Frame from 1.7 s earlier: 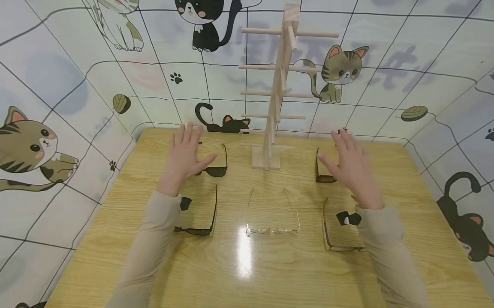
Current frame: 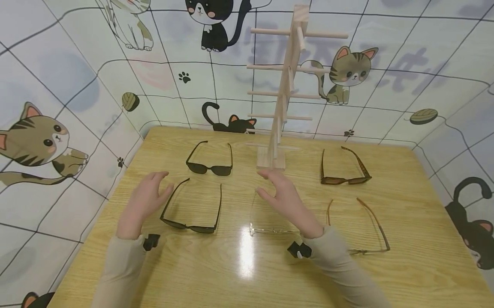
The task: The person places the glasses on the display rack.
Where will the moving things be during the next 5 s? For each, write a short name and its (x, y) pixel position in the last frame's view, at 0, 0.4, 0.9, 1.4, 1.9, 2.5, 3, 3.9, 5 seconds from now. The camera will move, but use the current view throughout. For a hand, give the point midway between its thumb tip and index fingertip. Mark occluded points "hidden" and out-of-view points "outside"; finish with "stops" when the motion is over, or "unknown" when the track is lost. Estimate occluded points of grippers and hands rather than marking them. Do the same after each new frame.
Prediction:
black sunglasses: (188, 227) (188, 227) (188, 227) (188, 227) (188, 227) (193, 223) (208, 216) (233, 208) (262, 198)
left hand: (172, 179) (170, 194) (171, 205) (171, 206) (169, 213) (171, 212) (184, 205) (207, 198) (239, 185)
right hand: (260, 181) (240, 197) (226, 214) (219, 224) (218, 231) (223, 224) (239, 216) (265, 206) (294, 197)

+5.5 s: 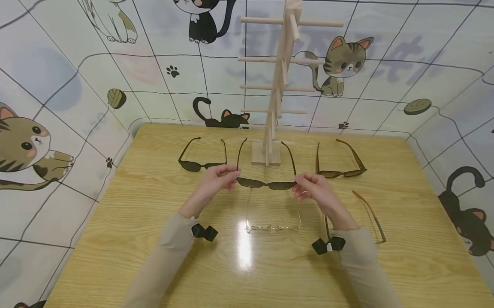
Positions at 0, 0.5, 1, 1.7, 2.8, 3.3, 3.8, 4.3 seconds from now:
black sunglasses: (266, 183) (267, 169) (268, 161) stops
left hand: (243, 172) (245, 158) (246, 151) (247, 151) (246, 151) (239, 154) (218, 155) (192, 154)
right hand: (297, 181) (296, 165) (295, 158) (295, 157) (296, 158) (294, 163) (279, 167) (260, 171)

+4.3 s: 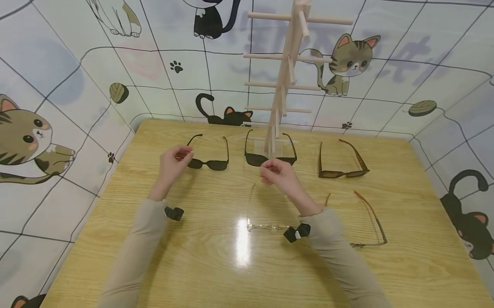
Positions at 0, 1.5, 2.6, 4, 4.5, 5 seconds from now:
black sunglasses: (205, 163) (205, 163) (197, 164) (203, 170) (217, 171) (231, 174)
left hand: (195, 151) (185, 152) (176, 153) (176, 155) (190, 156) (205, 157)
right hand: (263, 170) (231, 163) (225, 155) (238, 160) (253, 164) (268, 168)

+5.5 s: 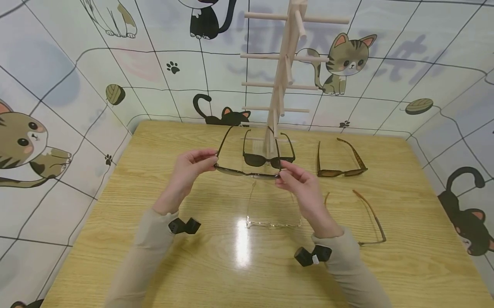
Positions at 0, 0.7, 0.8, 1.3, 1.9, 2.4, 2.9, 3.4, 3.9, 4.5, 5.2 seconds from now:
black sunglasses: (247, 174) (262, 170) (263, 168) (270, 154) (271, 147) stops
left hand: (219, 156) (235, 152) (237, 150) (244, 139) (246, 133) (247, 135) (247, 134) (240, 139) (237, 158) (237, 184) (245, 208)
right hand: (284, 168) (298, 163) (300, 162) (304, 147) (303, 139) (303, 139) (303, 140) (307, 147) (301, 170) (300, 196) (305, 212)

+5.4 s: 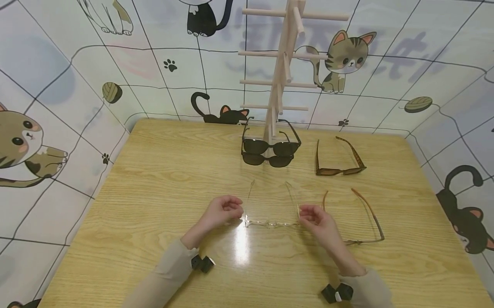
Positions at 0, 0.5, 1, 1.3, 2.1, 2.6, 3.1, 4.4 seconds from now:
clear glasses with thin gold frame: (272, 223) (272, 223) (272, 224) (274, 224) (281, 221) (283, 219) (282, 213) (282, 167)
left hand: (245, 209) (250, 212) (251, 214) (252, 215) (259, 211) (259, 209) (257, 201) (256, 157)
right hand: (302, 213) (301, 215) (300, 216) (301, 215) (311, 210) (315, 206) (316, 197) (318, 153)

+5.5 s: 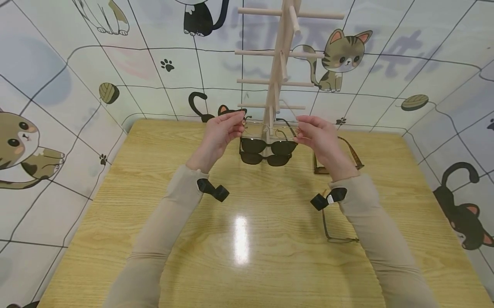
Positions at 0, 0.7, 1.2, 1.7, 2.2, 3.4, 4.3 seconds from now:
left hand: (247, 114) (247, 118) (242, 122) (240, 131) (249, 147) (291, 192) (320, 217)
right hand: (300, 121) (299, 124) (303, 128) (303, 141) (312, 155) (355, 185) (387, 207)

